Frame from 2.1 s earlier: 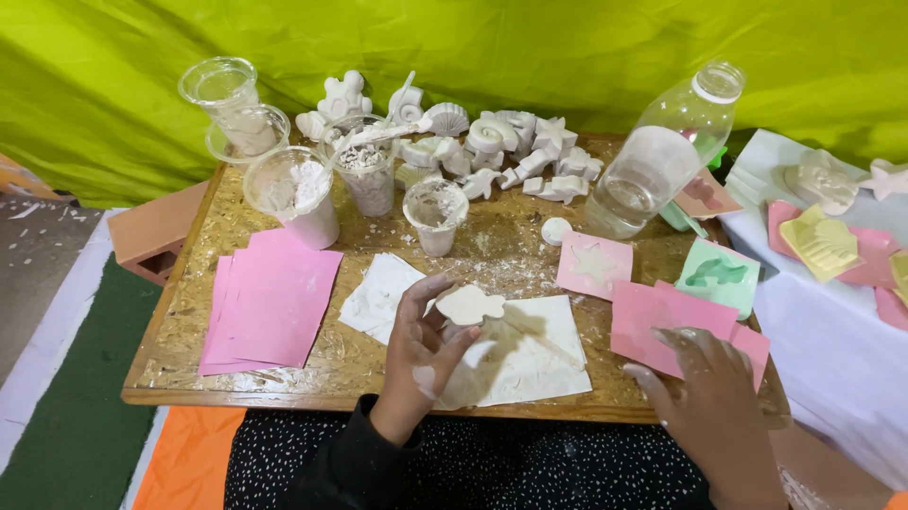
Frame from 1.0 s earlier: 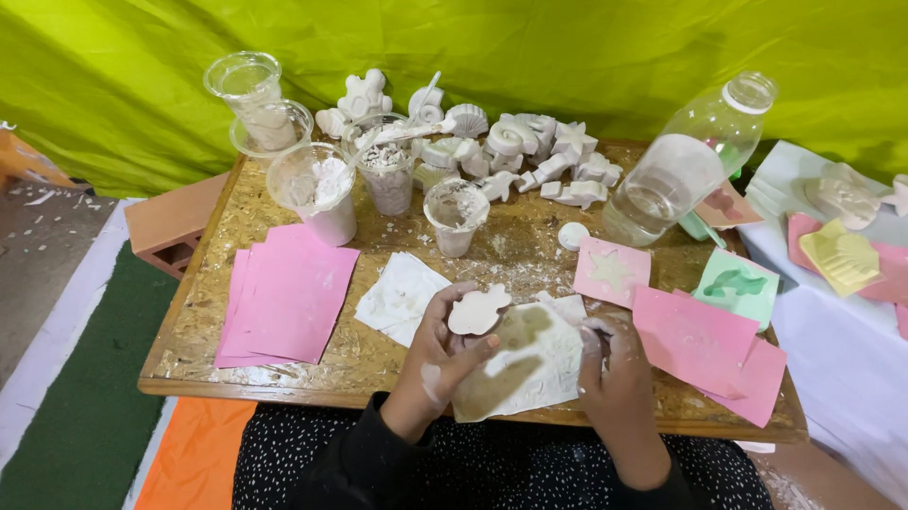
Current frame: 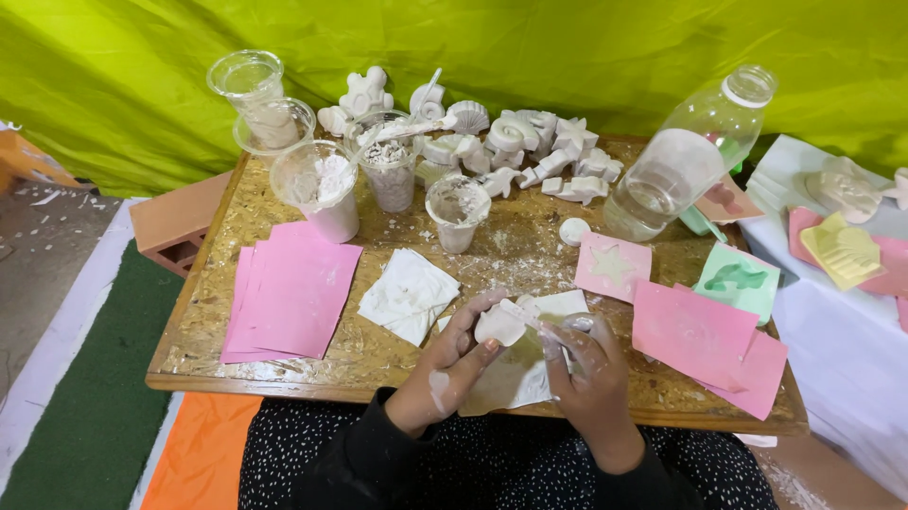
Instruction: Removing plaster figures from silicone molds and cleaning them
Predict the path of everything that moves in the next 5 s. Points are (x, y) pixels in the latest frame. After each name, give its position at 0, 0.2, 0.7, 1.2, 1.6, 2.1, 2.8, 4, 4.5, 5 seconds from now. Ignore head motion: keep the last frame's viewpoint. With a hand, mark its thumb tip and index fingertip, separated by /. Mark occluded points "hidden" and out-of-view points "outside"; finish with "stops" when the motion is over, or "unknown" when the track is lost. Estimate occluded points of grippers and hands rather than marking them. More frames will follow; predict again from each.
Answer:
thin plaster-coated scraping stick: (539, 327) (537, 322) (531, 328) (536, 324) (546, 321) (521, 350) (516, 341) (520, 336) (545, 319) (539, 337)
left hand: (496, 341)/(504, 295) (500, 347)/(504, 303) (501, 345)/(510, 302) (497, 347)/(504, 302) (496, 346)/(507, 302) (466, 324)/(496, 295) (457, 324)/(493, 291) (464, 334)/(504, 302) (485, 338)/(500, 304) (502, 348)/(503, 303)
right hand: (552, 344)/(551, 327) (551, 347)/(555, 327) (544, 353)/(541, 332) (553, 348)/(555, 330) (555, 343)/(560, 328) (529, 364)/(527, 346) (525, 359)/(525, 341) (533, 354)/(528, 334) (554, 337)/(557, 322) (522, 360)/(527, 312)

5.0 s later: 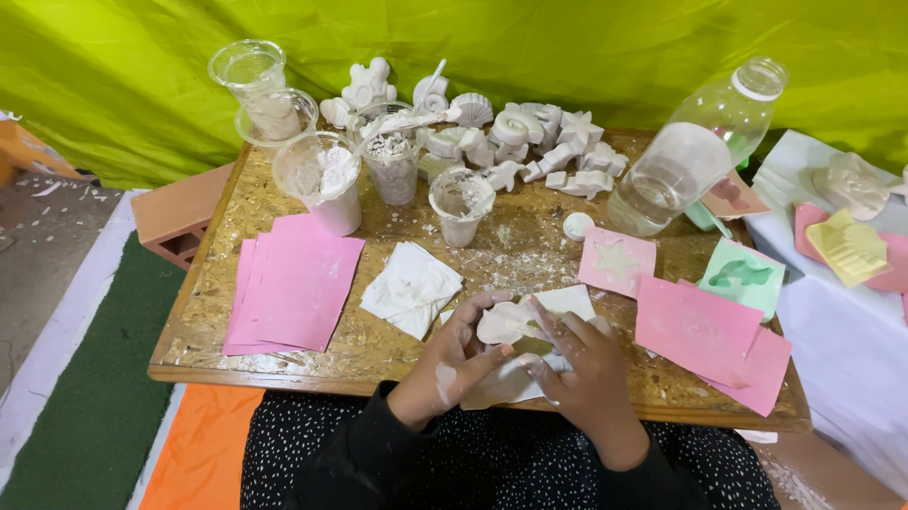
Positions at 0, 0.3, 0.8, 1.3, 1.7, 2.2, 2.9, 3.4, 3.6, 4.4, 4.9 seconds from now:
white plaster fish figure: (506, 322) (502, 315) (512, 316) (527, 340) (511, 341) (506, 321) (528, 348) (527, 337) (511, 318) (507, 327) (503, 309)
thin plaster-coated scraping stick: (543, 331) (522, 349) (586, 320) (598, 378) (556, 399) (563, 355) (592, 391) (590, 359) (573, 337) (544, 328) (541, 330)
left hand: (506, 342)/(507, 297) (490, 350)/(500, 291) (497, 333)/(509, 289) (525, 386)/(512, 287) (487, 326)/(518, 302) (481, 321)/(500, 293) (504, 328)/(516, 324) (529, 365)/(536, 315) (498, 329)/(531, 323) (483, 310)/(510, 375) (486, 314)/(524, 306)
right hand: (525, 354)/(531, 306) (518, 369)/(515, 324) (564, 338)/(569, 356) (555, 363)/(562, 345) (548, 380)/(574, 359) (524, 370)/(543, 319) (555, 377)/(568, 335) (559, 376)/(585, 298) (568, 350)/(564, 334) (564, 344)/(563, 326) (561, 344)/(557, 325)

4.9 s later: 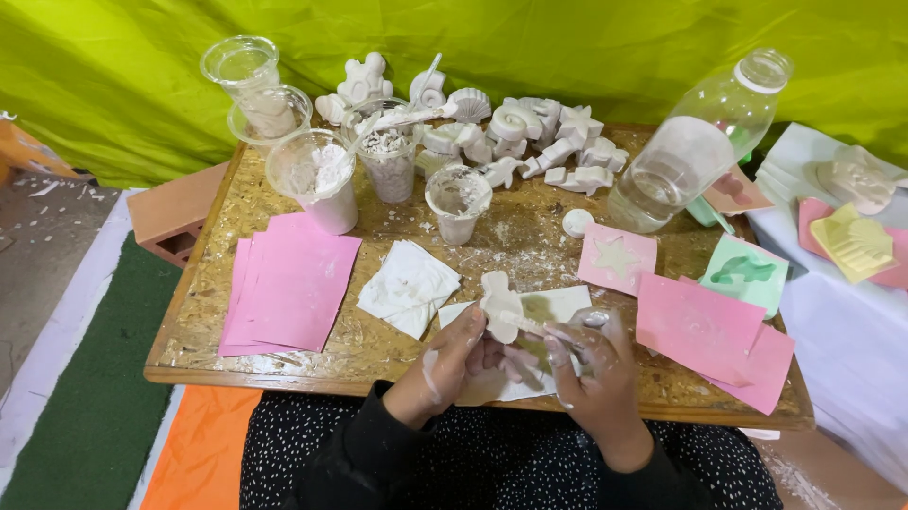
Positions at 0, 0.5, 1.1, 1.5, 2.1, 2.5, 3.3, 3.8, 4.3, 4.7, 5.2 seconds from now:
white plaster fish figure: (501, 307) (493, 302) (487, 309) (488, 314) (495, 320) (507, 325) (497, 314) (485, 306) (485, 304) (490, 314) (496, 315)
thin plaster-coated scraping stick: (539, 329) (532, 325) (542, 334) (550, 324) (538, 316) (543, 317) (535, 337) (538, 334) (544, 315) (527, 305) (518, 302)
left hand: (483, 313)/(522, 304) (479, 314)/(512, 299) (506, 343)/(483, 296) (502, 341)/(481, 299) (506, 347)/(488, 303) (507, 349)/(508, 299) (500, 340)/(497, 292) (499, 337)/(476, 292) (496, 333)/(480, 276) (505, 345)/(490, 293) (508, 346)/(497, 291)
right hand: (559, 342)/(556, 323) (553, 346)/(553, 329) (545, 349)/(544, 328) (554, 341)/(552, 323) (552, 333)/(550, 319) (553, 339)/(556, 319) (551, 352)/(548, 331) (552, 351)/(557, 333) (551, 338)/(553, 323) (532, 367)/(525, 319) (547, 349)/(543, 296)

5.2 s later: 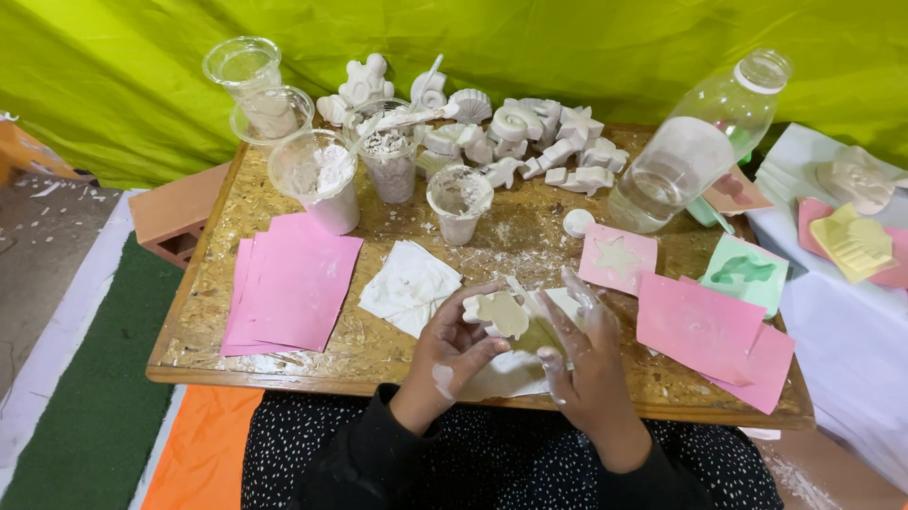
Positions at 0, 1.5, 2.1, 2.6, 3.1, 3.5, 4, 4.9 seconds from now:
white plaster fish figure: (497, 313) (536, 329) (561, 297) (528, 103) (504, 108) (505, 110) (530, 110) (530, 110)
left hand: (508, 343)/(498, 289) (515, 344)/(506, 307) (496, 325)/(502, 310) (505, 327)/(513, 328) (502, 330)/(509, 312) (502, 329)/(507, 312) (526, 342)/(538, 330) (486, 372)/(498, 340)
right hand: (547, 346)/(543, 294) (553, 346)/(574, 298) (590, 305)/(602, 267) (560, 97)/(560, 93) (521, 90)/(532, 92) (530, 93)/(540, 100) (595, 150)/(588, 146) (876, 302)/(907, 234)

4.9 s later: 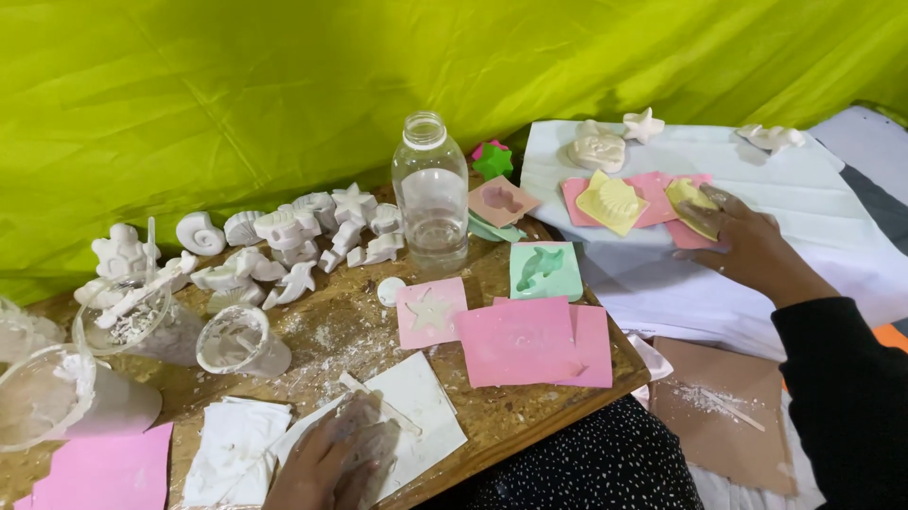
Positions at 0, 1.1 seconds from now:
yellow silicone mold: (691, 207) (736, 251)
left hand: (371, 462)/(373, 425) (364, 450)/(371, 397)
right hand: (684, 259)/(678, 198) (769, 283)/(725, 252)

